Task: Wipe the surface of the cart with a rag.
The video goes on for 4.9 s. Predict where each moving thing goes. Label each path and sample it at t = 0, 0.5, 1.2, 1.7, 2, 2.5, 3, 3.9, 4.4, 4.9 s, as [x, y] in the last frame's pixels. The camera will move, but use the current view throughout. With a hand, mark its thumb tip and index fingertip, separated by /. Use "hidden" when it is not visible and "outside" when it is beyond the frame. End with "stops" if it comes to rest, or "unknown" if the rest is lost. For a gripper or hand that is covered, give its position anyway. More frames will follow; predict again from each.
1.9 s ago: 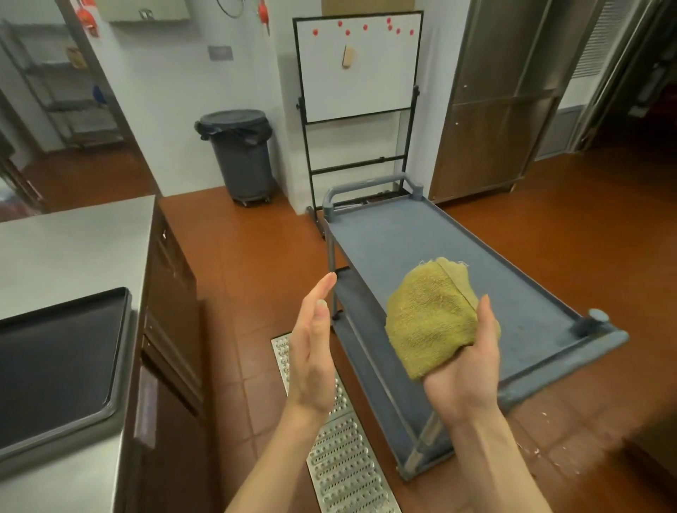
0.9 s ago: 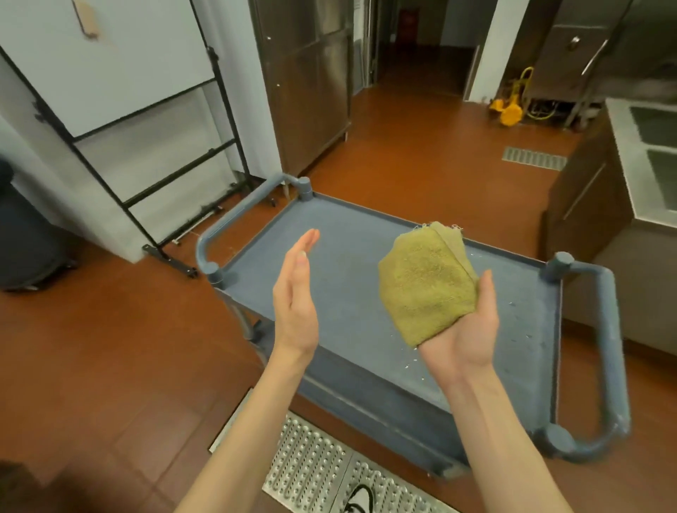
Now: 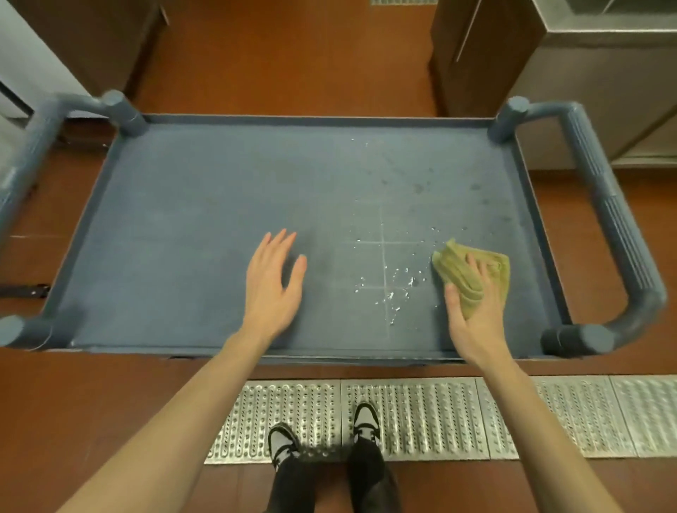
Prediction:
yellow-green rag: [472, 275] [368, 281] [428, 286] [491, 288] [415, 287] [466, 286] [477, 284] [273, 278] [236, 277] [246, 268]
left hand: [299, 258]/[293, 239] [298, 274]/[298, 252] [299, 280]/[298, 255] [306, 278]/[304, 254] [305, 278]/[302, 254] [309, 277]/[306, 253] [310, 277]/[305, 253] [195, 290]/[178, 257] [155, 284]/[155, 260] [120, 283]/[118, 259]
right hand: [450, 283]/[464, 254] [330, 296]/[329, 268] [398, 280]/[416, 246] [458, 279]/[480, 246] [379, 286]/[393, 249] [435, 283]/[458, 247] [443, 280]/[464, 248] [238, 281]/[257, 245] [212, 275]/[224, 244] [217, 266]/[228, 235]

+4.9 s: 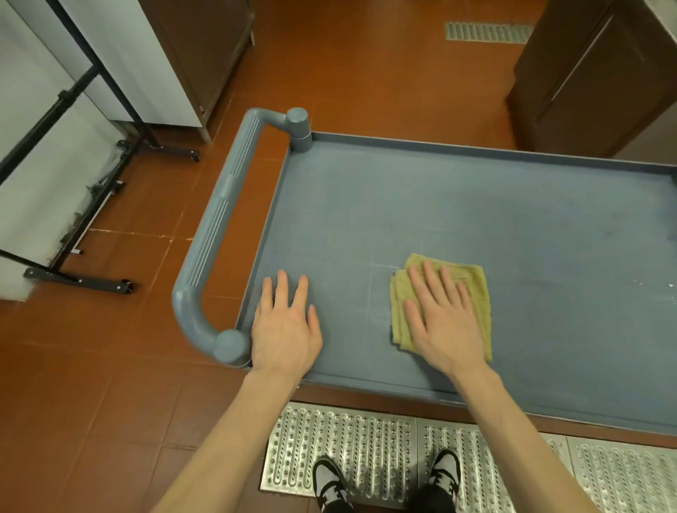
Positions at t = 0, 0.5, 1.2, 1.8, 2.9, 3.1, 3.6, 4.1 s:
yellow-green rag: [441, 306] [374, 305] [380, 294] [329, 331] [469, 301] [457, 304] [377, 327] [541, 292]
left hand: [308, 307]/[298, 279] [309, 309]/[297, 279] [312, 330]/[317, 305] [310, 263]/[327, 242] [347, 270]/[337, 237] [353, 267]/[343, 231] [350, 272]/[336, 232] [363, 282]/[336, 238]
right hand: [410, 300]/[416, 267] [351, 300]/[353, 268] [346, 298]/[344, 265] [295, 351]/[277, 321] [454, 300]/[452, 268] [427, 305]/[421, 272] [354, 337]/[343, 300] [520, 290]/[518, 259]

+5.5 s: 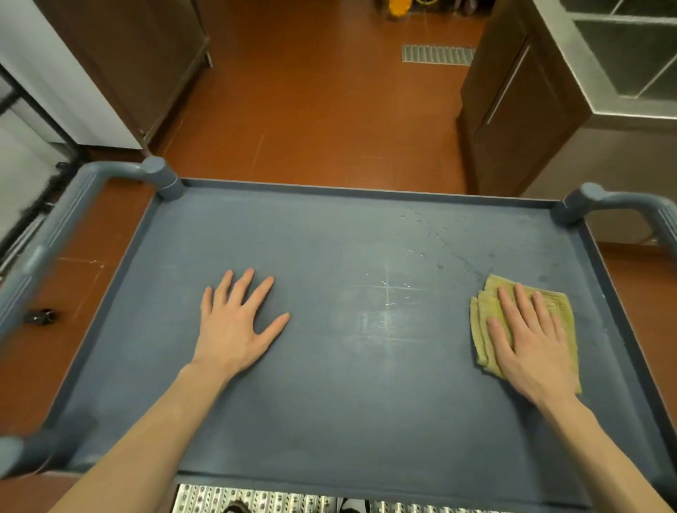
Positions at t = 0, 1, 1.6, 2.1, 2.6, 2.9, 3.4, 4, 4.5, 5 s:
yellow-green rag: [526, 332] [563, 299] [454, 268] [479, 255] [529, 245] [457, 234] [380, 233] [531, 241] [451, 245] [294, 225]
left hand: [283, 315]/[268, 282] [283, 314]/[265, 283] [377, 303]/[358, 279] [378, 301]/[357, 276] [376, 300]/[355, 275] [375, 300]/[356, 275] [373, 301]/[355, 276] [375, 302]/[356, 276] [374, 306]/[358, 277] [337, 329]/[336, 287]
right hand: [495, 318]/[505, 288] [552, 286]/[562, 266] [425, 258]/[435, 232] [469, 243]/[473, 221] [515, 228]/[520, 215] [434, 217]/[456, 202] [354, 239]/[349, 213] [512, 236]/[523, 215] [427, 241]/[439, 218] [269, 232]/[268, 206]

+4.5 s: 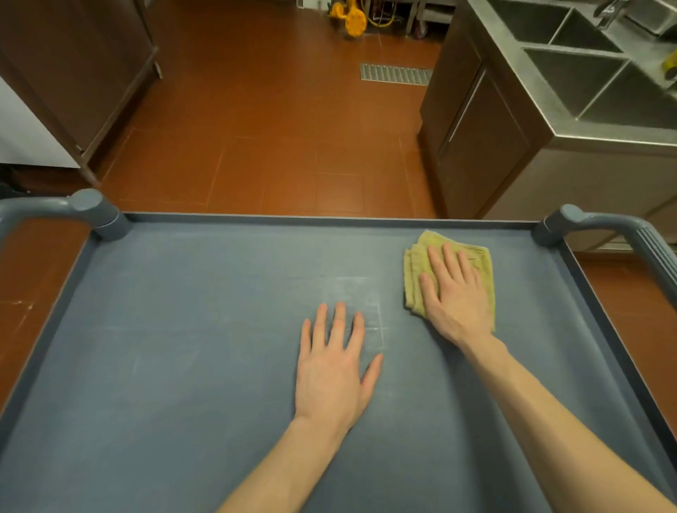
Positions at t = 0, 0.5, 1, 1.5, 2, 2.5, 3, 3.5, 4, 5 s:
yellow-green rag: [450, 278] [276, 264] [160, 274] [183, 260] [96, 268] [216, 258] [218, 286] [86, 324] [281, 311] [104, 356]
left hand: [376, 355]/[353, 321] [336, 388]/[330, 335] [270, 409]/[277, 355] [150, 386]/[136, 341] [145, 381]/[129, 338] [144, 384]/[127, 339] [145, 421]/[121, 380] [119, 448]/[108, 393] [115, 467]/[92, 418] [99, 503]/[74, 445]
right hand: [425, 275]/[433, 248] [247, 274]/[244, 243] [127, 288]/[117, 257] [161, 265]/[164, 235] [57, 277]/[55, 247] [192, 260]/[204, 232] [183, 296]/[188, 261] [56, 352]/[31, 321] [266, 325]/[273, 287] [77, 381]/[77, 342]

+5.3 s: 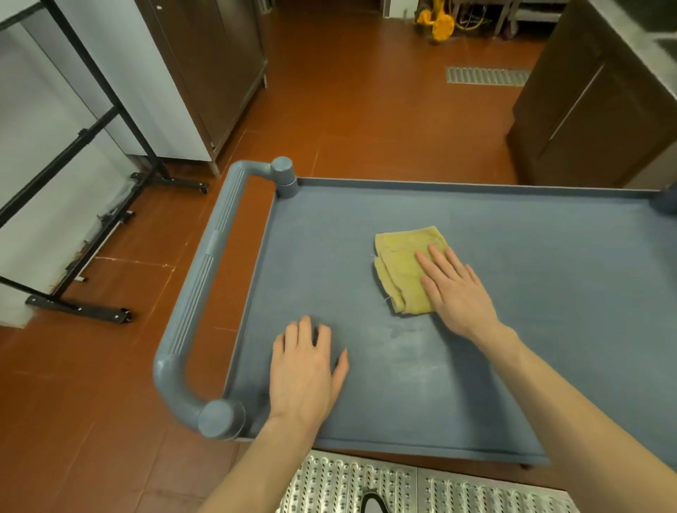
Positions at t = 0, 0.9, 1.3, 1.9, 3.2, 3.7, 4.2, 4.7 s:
yellow-green rag: [413, 269] [516, 249] [510, 245] [470, 246] [459, 276] [546, 281] outside hidden
left hand: [340, 356]/[316, 341] [372, 309]/[358, 280] [371, 308]/[358, 282] [375, 309]/[359, 283] [409, 287]/[384, 285] [429, 256]/[411, 218] outside unknown
right hand: [426, 278]/[419, 252] [497, 232]/[514, 215] [482, 231]/[485, 212] [447, 241]/[438, 224] [490, 249]/[460, 250] [588, 278]/[553, 257] outside unknown

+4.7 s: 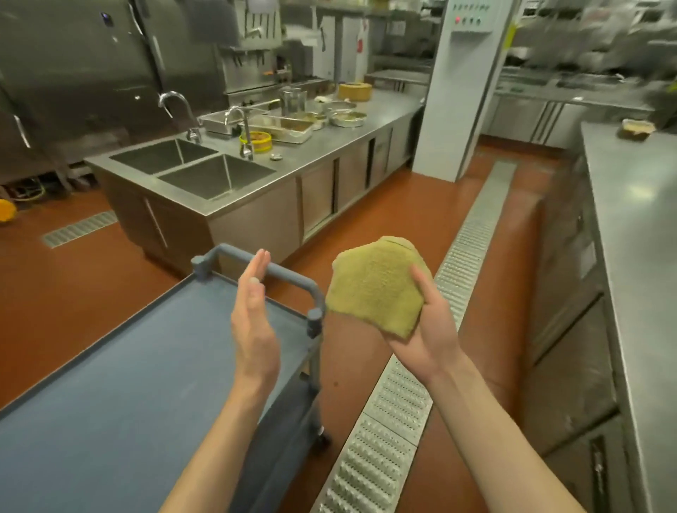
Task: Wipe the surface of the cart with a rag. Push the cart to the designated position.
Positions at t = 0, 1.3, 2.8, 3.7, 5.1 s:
yellow-green rag: [378, 285] [640, 159] [642, 133] [632, 174] [634, 150]
left hand: [253, 279]/[262, 251] [567, 146]/[568, 142] [607, 128]/[610, 127] [622, 142]/[623, 147] [605, 116]/[609, 117]
right hand: [409, 267]/[385, 258] [668, 168]/[644, 165] [659, 147]/[649, 145] [641, 181]/[631, 182] [650, 123]/[644, 123]

